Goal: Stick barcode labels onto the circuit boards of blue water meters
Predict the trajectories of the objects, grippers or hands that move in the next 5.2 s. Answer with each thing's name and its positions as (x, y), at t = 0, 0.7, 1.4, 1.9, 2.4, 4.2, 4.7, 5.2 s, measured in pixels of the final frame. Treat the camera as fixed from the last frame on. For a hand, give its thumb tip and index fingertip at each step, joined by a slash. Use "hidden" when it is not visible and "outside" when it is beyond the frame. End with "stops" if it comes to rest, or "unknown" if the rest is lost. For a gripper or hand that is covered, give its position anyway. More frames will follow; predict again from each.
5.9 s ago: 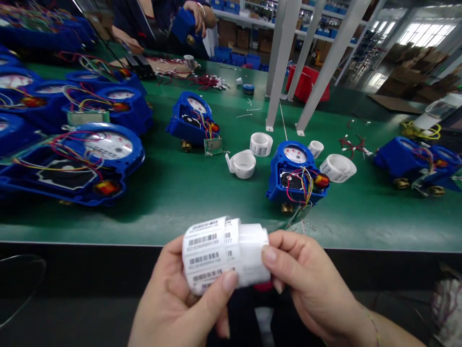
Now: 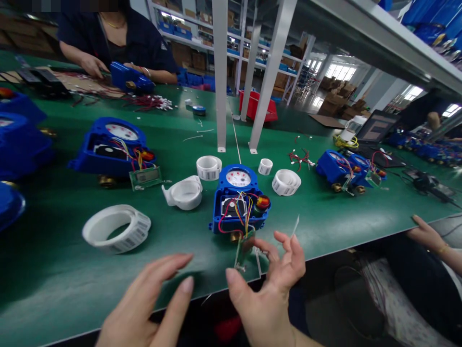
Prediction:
barcode label: (295, 227) (280, 207) (321, 258) (288, 244) (289, 242) (241, 228) (240, 225) (247, 223)
green circuit board: (245, 251) (270, 243) (289, 218) (291, 213) (292, 209) hidden (253, 183) (255, 187)
right hand: (239, 266)/(289, 238) (293, 230)/(282, 215) (329, 259)/(329, 263) (300, 245)/(320, 257) (299, 242)/(315, 253) (253, 229)/(253, 232) (252, 231)/(250, 229) (237, 227)/(276, 203)

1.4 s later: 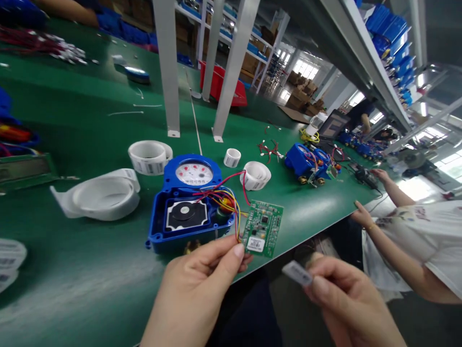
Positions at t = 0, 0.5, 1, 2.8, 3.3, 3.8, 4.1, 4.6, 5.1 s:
barcode label: (297, 274) (261, 265) (262, 261) (196, 250) (195, 247) (207, 240) hidden hidden hidden
blue water meter: (189, 205) (189, 205) (189, 205) (189, 205) (189, 205) (200, 219) (199, 199) (186, 208) (266, 225)
green circuit board: (262, 228) (262, 222) (262, 216) hidden (218, 182) (221, 190) (211, 218) (180, 272) (268, 276)
right hand: (308, 276)/(305, 276) (276, 265)/(298, 273) (274, 261)/(292, 270) (215, 249)/(214, 253) (213, 252)/(211, 249) (191, 249)/(246, 209) (226, 234)/(250, 205) (229, 210)/(220, 196) (299, 235)/(286, 225)

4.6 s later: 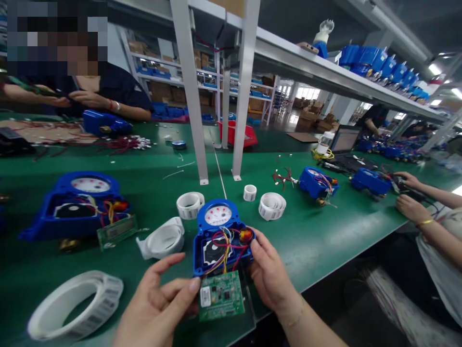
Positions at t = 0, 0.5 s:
blue water meter: (220, 241) (289, 251)
green circuit board: (221, 295) (300, 305)
left hand: (204, 274)/(189, 256) (259, 259)/(260, 255)
right hand: (251, 240)/(243, 229) (321, 259)/(309, 249)

